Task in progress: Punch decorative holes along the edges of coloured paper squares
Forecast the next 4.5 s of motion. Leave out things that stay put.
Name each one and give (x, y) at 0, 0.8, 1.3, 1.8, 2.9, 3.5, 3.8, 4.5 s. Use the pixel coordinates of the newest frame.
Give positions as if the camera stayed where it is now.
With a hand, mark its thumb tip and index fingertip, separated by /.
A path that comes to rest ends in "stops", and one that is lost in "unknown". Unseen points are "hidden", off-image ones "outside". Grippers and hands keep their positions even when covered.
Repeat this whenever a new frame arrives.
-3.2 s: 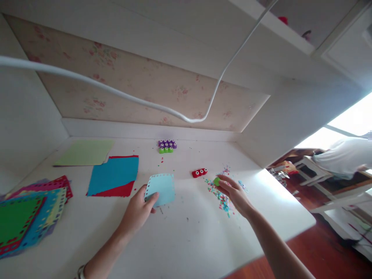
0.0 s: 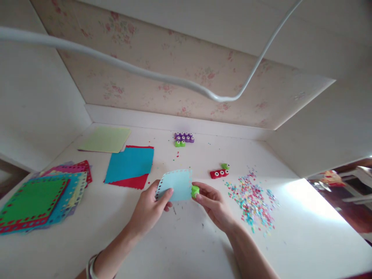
light blue paper square: (176, 185) (175, 186) (175, 186) (176, 189) (180, 190) stops
green craft punch: (195, 191) (194, 192) (195, 194) (193, 194) (196, 197) (197, 198) stops
left hand: (173, 189)/(170, 184) (172, 189)/(169, 188) (171, 190)/(169, 188) (173, 192)/(170, 190) (176, 194)/(173, 192) stops
right hand: (196, 195)/(192, 184) (196, 196)/(192, 185) (196, 197)/(192, 186) (195, 200)/(191, 187) (192, 204)/(189, 193) (192, 205)/(188, 198) (191, 204)/(189, 202) (191, 205)/(190, 202)

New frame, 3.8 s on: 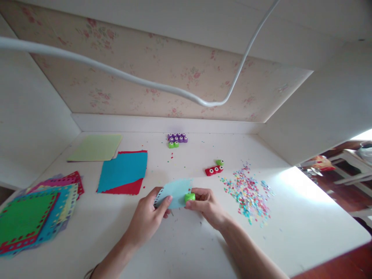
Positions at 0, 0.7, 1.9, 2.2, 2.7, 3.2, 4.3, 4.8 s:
light blue paper square: (175, 193) (174, 193) (167, 186) (167, 186) (166, 184) (158, 177) (158, 178) (160, 180)
green craft punch: (189, 198) (189, 199) (235, 163) (228, 160) (221, 162) stops
green craft punch: (176, 145) (176, 145) (176, 145) (176, 145) (176, 145) (176, 145) (180, 157) (188, 183)
left hand: (172, 197)/(169, 196) (171, 197)/(169, 196) (164, 190)/(163, 189) (164, 190)/(163, 189) (163, 189)/(162, 187) (157, 185)/(155, 179) (161, 189)/(162, 183) (162, 187)/(163, 186)
right hand: (185, 204)/(184, 203) (186, 206)/(185, 203) (237, 163)/(235, 160) (230, 160)/(228, 158) (217, 161)/(214, 162) (181, 149)/(177, 142) (179, 158)/(177, 153) (192, 183)/(188, 173)

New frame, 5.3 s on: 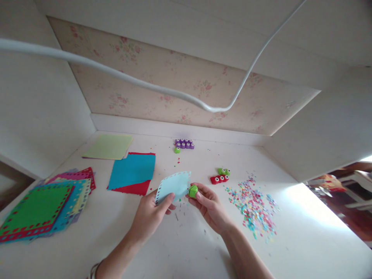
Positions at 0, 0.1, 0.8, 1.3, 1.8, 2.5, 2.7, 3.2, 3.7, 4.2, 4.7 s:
right hand: (196, 193)/(193, 185) (197, 193)/(194, 185) (196, 197)/(193, 187) (195, 197)/(192, 188) (194, 197)/(192, 187) (193, 198)/(194, 188) (193, 198)/(194, 188) (193, 198)/(194, 188) (193, 199)/(193, 188) stops

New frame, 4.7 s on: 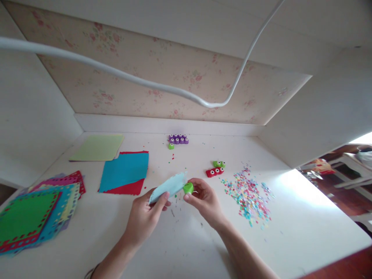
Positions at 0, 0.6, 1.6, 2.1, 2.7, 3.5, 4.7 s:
light blue paper square: (169, 187) (169, 187) (172, 192) (173, 192) (173, 192) (173, 193) (166, 185)
green craft punch: (188, 188) (186, 190) (188, 196) stops
left hand: (168, 194)/(169, 196) (169, 193)/(170, 197) (171, 196)/(167, 208) (172, 197)/(167, 208) (172, 198)/(167, 210) (172, 197)/(168, 207) (166, 191)/(164, 204)
right hand: (184, 198)/(189, 184) (183, 200)/(184, 186) (183, 208)/(182, 194) (183, 208)/(182, 194) (184, 205)/(183, 197) (184, 210)/(181, 198) (183, 208)/(181, 195)

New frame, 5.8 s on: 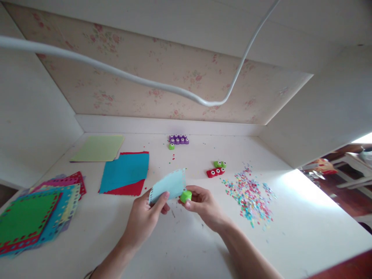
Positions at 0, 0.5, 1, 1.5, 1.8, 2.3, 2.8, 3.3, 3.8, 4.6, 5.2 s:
light blue paper square: (168, 185) (160, 180) (164, 183) (163, 183) (164, 183) (164, 183) (159, 180) (163, 179) (161, 179) (155, 177) (163, 182)
green craft punch: (185, 196) (186, 190) (185, 191) (184, 191) (184, 191) (184, 191) (224, 169) (212, 162) (211, 166) stops
green craft punch: (171, 146) (171, 146) (171, 146) (171, 146) (171, 146) (171, 146) (171, 146) (171, 146) (171, 146) (179, 172) (179, 194)
left hand: (168, 194)/(166, 205) (163, 189)/(164, 195) (168, 193)/(169, 192) (167, 193)/(168, 196) (168, 193)/(169, 198) (167, 193)/(168, 196) (164, 190)/(164, 194) (164, 189)/(163, 194) (162, 188)/(163, 189) (158, 186)/(160, 183) (166, 192)/(169, 188)
right hand: (184, 206)/(180, 193) (185, 197)/(184, 187) (187, 199)/(183, 186) (186, 196)/(182, 186) (186, 196)/(181, 186) (186, 196)/(181, 187) (228, 173)/(227, 164) (215, 163)/(208, 160) (191, 149)/(186, 147) (181, 172)/(180, 164) (176, 204)/(176, 189)

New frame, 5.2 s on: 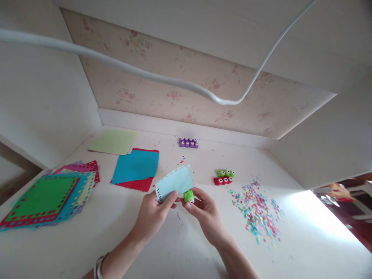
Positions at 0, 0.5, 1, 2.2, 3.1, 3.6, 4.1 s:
light blue paper square: (174, 182) (176, 185) (180, 188) (180, 189) (169, 178) (172, 178) (172, 178)
green craft punch: (188, 196) (188, 199) (193, 196) (200, 196) (197, 195) (249, 174) (219, 169)
left hand: (177, 192)/(179, 188) (179, 193)/(181, 190) (180, 197)/(181, 198) (182, 198)/(182, 207) (175, 188)/(174, 194) (173, 187)/(172, 187) (174, 186)/(173, 191)
right hand: (185, 205)/(186, 191) (185, 206)/(183, 193) (188, 204)/(188, 190) (197, 199)/(191, 195) (195, 200)/(195, 192) (252, 177)/(246, 172) (223, 170)/(217, 168)

